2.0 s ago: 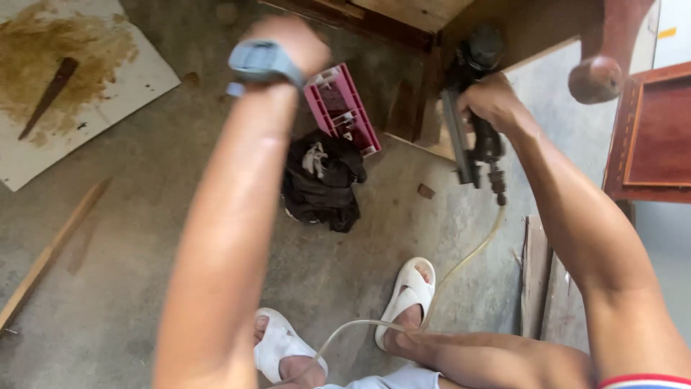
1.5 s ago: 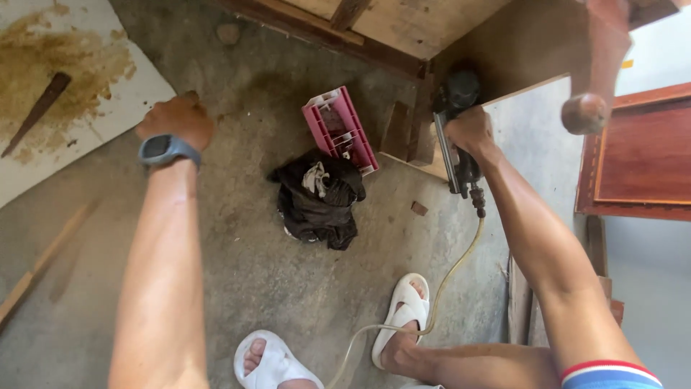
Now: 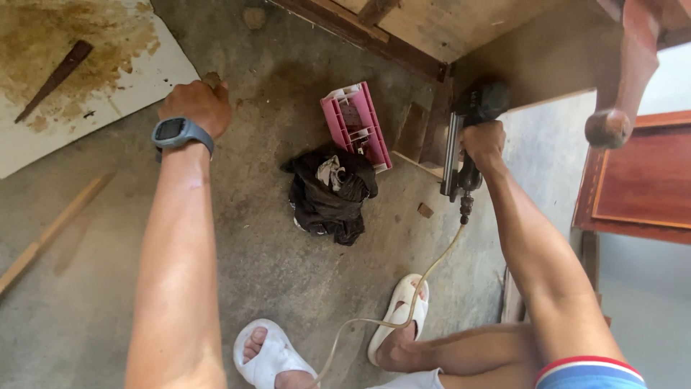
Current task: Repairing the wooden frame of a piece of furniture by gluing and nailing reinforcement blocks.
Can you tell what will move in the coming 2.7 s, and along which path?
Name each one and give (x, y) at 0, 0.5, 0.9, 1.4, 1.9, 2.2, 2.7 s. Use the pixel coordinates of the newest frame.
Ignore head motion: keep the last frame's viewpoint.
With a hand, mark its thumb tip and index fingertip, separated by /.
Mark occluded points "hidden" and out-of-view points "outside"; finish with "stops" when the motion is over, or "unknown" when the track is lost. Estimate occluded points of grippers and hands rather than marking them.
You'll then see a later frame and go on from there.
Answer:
black pneumatic nail gun with hose: (471, 138) (476, 122) (475, 123) (476, 126) (468, 111) (475, 110) (471, 105)
left hand: (219, 82)/(208, 112) (215, 92)/(206, 121) (219, 91)/(209, 117) (212, 88)/(205, 118) (207, 94)/(195, 122) (202, 99)/(190, 127) (203, 97)/(193, 130)
right hand: (467, 137)/(465, 140) (469, 120)/(465, 124) (465, 120)/(465, 124) (469, 123)/(467, 123) (469, 103)/(463, 115) (470, 105)/(467, 119) (468, 97)/(461, 106)

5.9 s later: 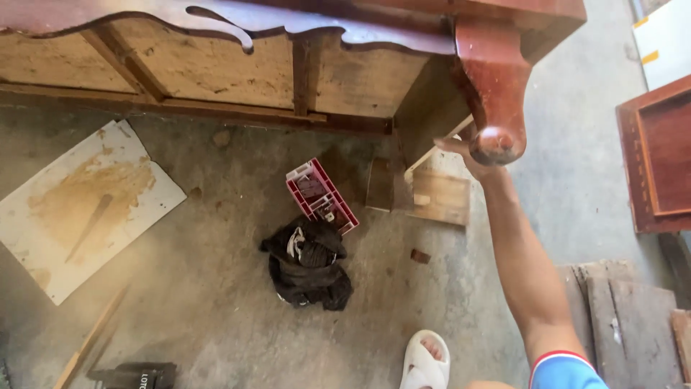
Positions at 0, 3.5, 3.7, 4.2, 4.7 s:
black pneumatic nail gun with hose: (138, 377) outside outside outside (55, 382)
right hand: (436, 140)/(447, 104) (357, 78)/(359, 67) (241, 152)/(246, 140) (210, 237)/(202, 235) (225, 225)/(224, 222)

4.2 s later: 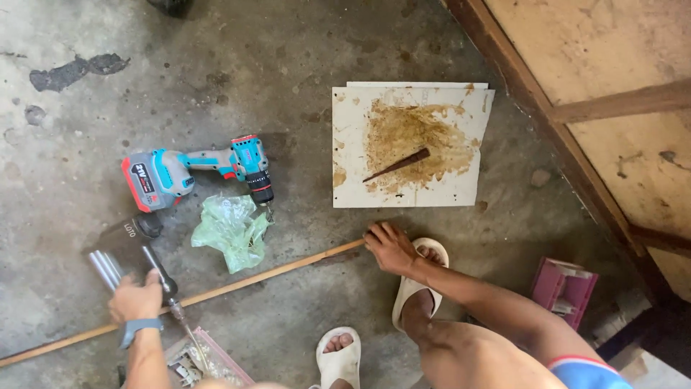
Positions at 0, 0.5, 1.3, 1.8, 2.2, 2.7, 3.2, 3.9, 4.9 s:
black pneumatic nail gun with hose: (132, 259) (178, 260) stops
small wooden reinforcement block: (337, 258) (337, 258) (366, 223) (455, 157) (432, 130) (417, 125) (414, 139) (406, 143) (442, 136)
long thin wooden strip: (189, 301) (189, 301) (252, 263) (245, 280) stops
left hand: (151, 272)/(131, 279) (206, 238)/(198, 223) (341, 229)/(336, 216) (361, 202)/(353, 205) (359, 201)/(354, 202) (358, 203)/(355, 205) (359, 203)/(356, 206) (363, 200)/(359, 202) (362, 199)/(359, 200)
right hand: (371, 245)/(366, 235) (380, 232)/(380, 226) (373, 234)/(364, 226) (452, 176)/(456, 168) (443, 142)/(446, 136) (430, 132)/(434, 139) (434, 156)/(430, 149) (422, 154)/(414, 151) (444, 146)/(448, 136)

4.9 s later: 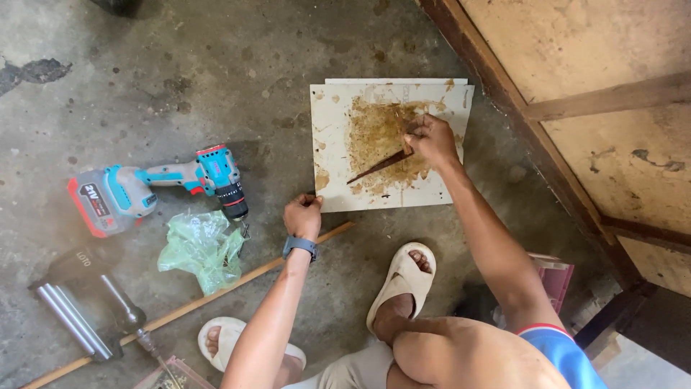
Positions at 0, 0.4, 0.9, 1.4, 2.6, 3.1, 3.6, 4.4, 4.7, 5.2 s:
small wooden reinforcement block: (403, 132) (396, 121) (390, 123) (386, 119) (322, 26) (327, 11) (369, 79) (340, 42) outside outside
left hand: (319, 200)/(316, 202) (321, 199)/(317, 202) (322, 198)/(318, 200) (323, 197)/(319, 199) (228, 145)/(221, 150) outside (251, 76)/(237, 82) (239, 3)/(232, 15) outside (247, 8)/outside
right hand: (403, 139)/(407, 128) (400, 140)/(406, 124) (394, 126)/(400, 130) (395, 131)/(392, 131) (329, 40)/(321, 37) (341, 30)/(343, 19) (376, 87)/(373, 83) (347, 45)/(356, 53) outside outside

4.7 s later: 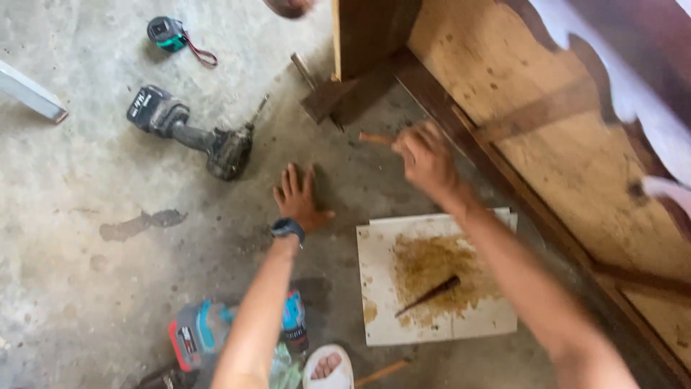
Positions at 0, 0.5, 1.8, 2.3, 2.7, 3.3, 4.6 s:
small wooden reinforcement block: (380, 139) (369, 78) (364, 74) (364, 75) (359, 79) (357, 76) hidden
left hand: (330, 212)/(308, 164) (331, 218)/(311, 166) (332, 217)/(312, 164) (332, 216)/(310, 165) (332, 217)/(309, 166) (329, 218)/(307, 167) outside
right hand: (392, 143)/(401, 150) (391, 71)/(388, 79) (381, 103)/(379, 73) (346, 83)/(373, 71) (346, 78)/(365, 72) (346, 100)/(363, 75) (252, 313)/(232, 288)

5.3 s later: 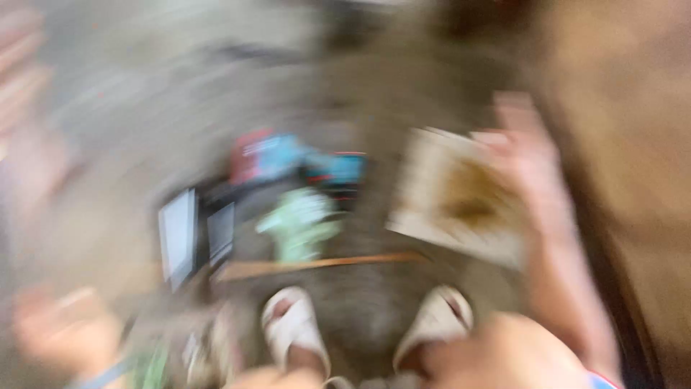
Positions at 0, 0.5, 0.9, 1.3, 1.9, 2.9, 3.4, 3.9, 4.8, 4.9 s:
black pneumatic nail gun with hose: (200, 232) (200, 232) (200, 232) (200, 232) (200, 232) (200, 232) (159, 344) outside (530, 62) (543, 56)
black and white rag: hidden (558, 379) (554, 318) (227, 31) (56, 86) outside outside stops
right hand: (489, 148)/(505, 110) (562, 374)/outside (534, 327)/(567, 307) (289, 151)/(256, 41) (99, 207)/(110, 180) (173, 308)/(166, 307) (390, 274)/(353, 258) (325, 368)/(301, 279) (573, 26)/(549, 41) (591, 17)/(565, 39)

